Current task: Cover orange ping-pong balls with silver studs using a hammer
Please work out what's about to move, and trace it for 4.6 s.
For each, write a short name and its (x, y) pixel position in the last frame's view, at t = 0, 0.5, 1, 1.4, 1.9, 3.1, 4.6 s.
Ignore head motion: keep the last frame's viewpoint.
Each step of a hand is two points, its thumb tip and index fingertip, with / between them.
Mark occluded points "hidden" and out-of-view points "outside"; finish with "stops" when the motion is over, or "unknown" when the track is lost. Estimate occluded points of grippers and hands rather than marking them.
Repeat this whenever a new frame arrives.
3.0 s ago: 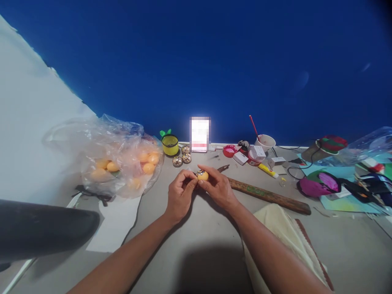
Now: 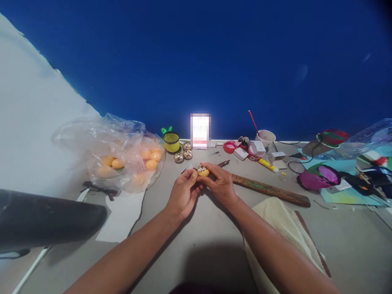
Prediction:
orange ping-pong ball partly covered with silver studs: (203, 171) (203, 172) (203, 173) (202, 171) (202, 171) (202, 168) (184, 176)
left hand: (199, 171)/(197, 174) (200, 174)/(196, 177) (200, 172)/(197, 175) (199, 172)/(196, 175) (201, 171)/(193, 171) (200, 171)/(198, 168) (190, 182)/(187, 167)
right hand: (198, 176)/(198, 165) (197, 177)/(198, 166) (197, 178)/(197, 166) (197, 178)/(198, 166) (198, 177)/(199, 166) (203, 174)/(200, 160) (223, 179)/(225, 176)

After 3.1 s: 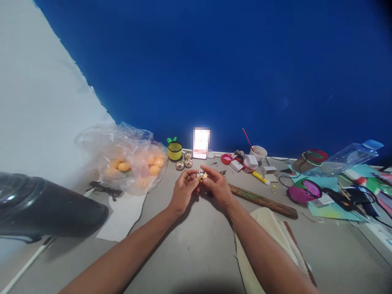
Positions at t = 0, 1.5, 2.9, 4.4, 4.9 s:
orange ping-pong ball partly covered with silver studs: (202, 175) (185, 180) (187, 187) stops
claw hammer with wooden handle: (255, 198) (253, 199) (238, 188) (239, 191) (242, 191)
left hand: (200, 177)/(198, 175) (191, 185)/(189, 173) (196, 191)/(194, 183) (199, 191)/(196, 184) (200, 192)/(197, 182)
right hand: (202, 180)/(200, 168) (220, 187)/(222, 185) (203, 179)/(203, 174) (205, 180)/(204, 175) (207, 179)/(207, 174)

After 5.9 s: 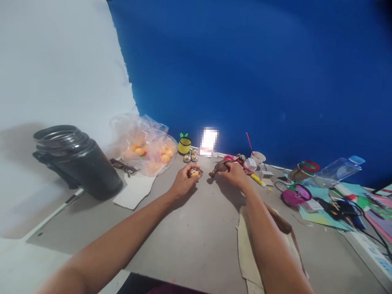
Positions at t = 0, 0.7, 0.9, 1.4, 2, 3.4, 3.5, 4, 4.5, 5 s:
orange ping-pong ball partly covered with silver studs: (194, 173) (196, 175) (197, 174) (198, 172) (201, 173) (203, 174) (203, 175) (210, 170) (211, 170) (213, 169)
left hand: (200, 177)/(199, 170) (201, 173)/(200, 172) (200, 172)/(200, 171) (198, 169)/(199, 165) (199, 171)/(201, 172) (202, 173)/(200, 174) (202, 172)/(200, 175) (198, 173)/(198, 175) (203, 175)/(197, 178) (198, 172)/(197, 175)
right hand: (220, 173)/(222, 172) (220, 173)/(220, 169) (219, 174)/(220, 172) (200, 175)/(200, 169) (200, 177)/(199, 172) (201, 181)/(203, 172) (202, 179)/(201, 171) (208, 172)/(209, 170) (209, 172)/(209, 170) (215, 168)/(210, 166)

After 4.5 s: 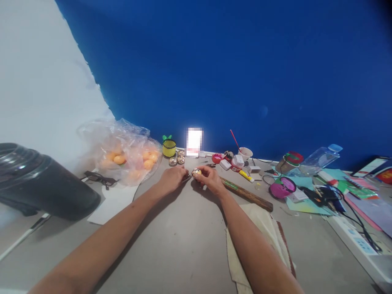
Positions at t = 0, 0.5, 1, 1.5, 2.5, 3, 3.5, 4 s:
orange ping-pong ball partly covered with silver studs: (197, 173) (199, 171) (198, 171) (196, 170) (203, 167) (202, 167) (195, 170) (191, 172)
left hand: (190, 178)/(183, 182) (184, 176)/(183, 179) (181, 172)/(181, 175) (186, 169)/(184, 167) (192, 183)/(189, 184) (191, 181)/(189, 183) (191, 178)/(188, 179) (191, 177)/(190, 179)
right hand: (194, 175)/(195, 173) (200, 171)/(195, 169) (198, 172)/(199, 169) (197, 174)/(195, 165) (205, 164)/(201, 162) (205, 164)/(201, 164) (199, 167)/(196, 167) (194, 170)/(191, 169)

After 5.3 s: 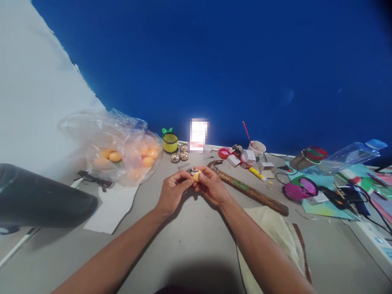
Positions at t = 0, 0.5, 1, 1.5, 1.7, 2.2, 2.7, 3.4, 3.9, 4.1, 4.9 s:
orange ping-pong ball partly covered with silver studs: (196, 176) (196, 175) (196, 176) (197, 176) (197, 176) (200, 174) (196, 176) (195, 177) (195, 176) (195, 177) (193, 186)
right hand: (199, 175)/(195, 170) (199, 175)/(195, 171) (196, 176)/(195, 171) (196, 177)/(196, 171) (194, 178)/(197, 172) (204, 168)/(200, 169) (198, 173)/(197, 172) (195, 177)/(195, 172) (193, 178)/(196, 173) (192, 179)/(196, 172) (191, 179)/(192, 185)

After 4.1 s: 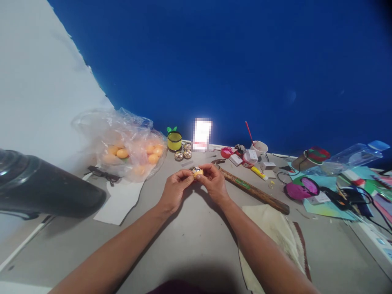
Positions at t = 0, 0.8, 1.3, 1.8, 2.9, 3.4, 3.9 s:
orange ping-pong ball partly covered with silver studs: (198, 173) (197, 182) (203, 180) (205, 183) (204, 178) stops
left hand: (196, 177)/(193, 178) (196, 181)/(195, 186) (200, 184)/(197, 186) (203, 185)/(202, 188) (200, 181)/(200, 184) stops
right hand: (196, 175)/(200, 169) (195, 175)/(196, 181) (205, 167)/(198, 180) unknown

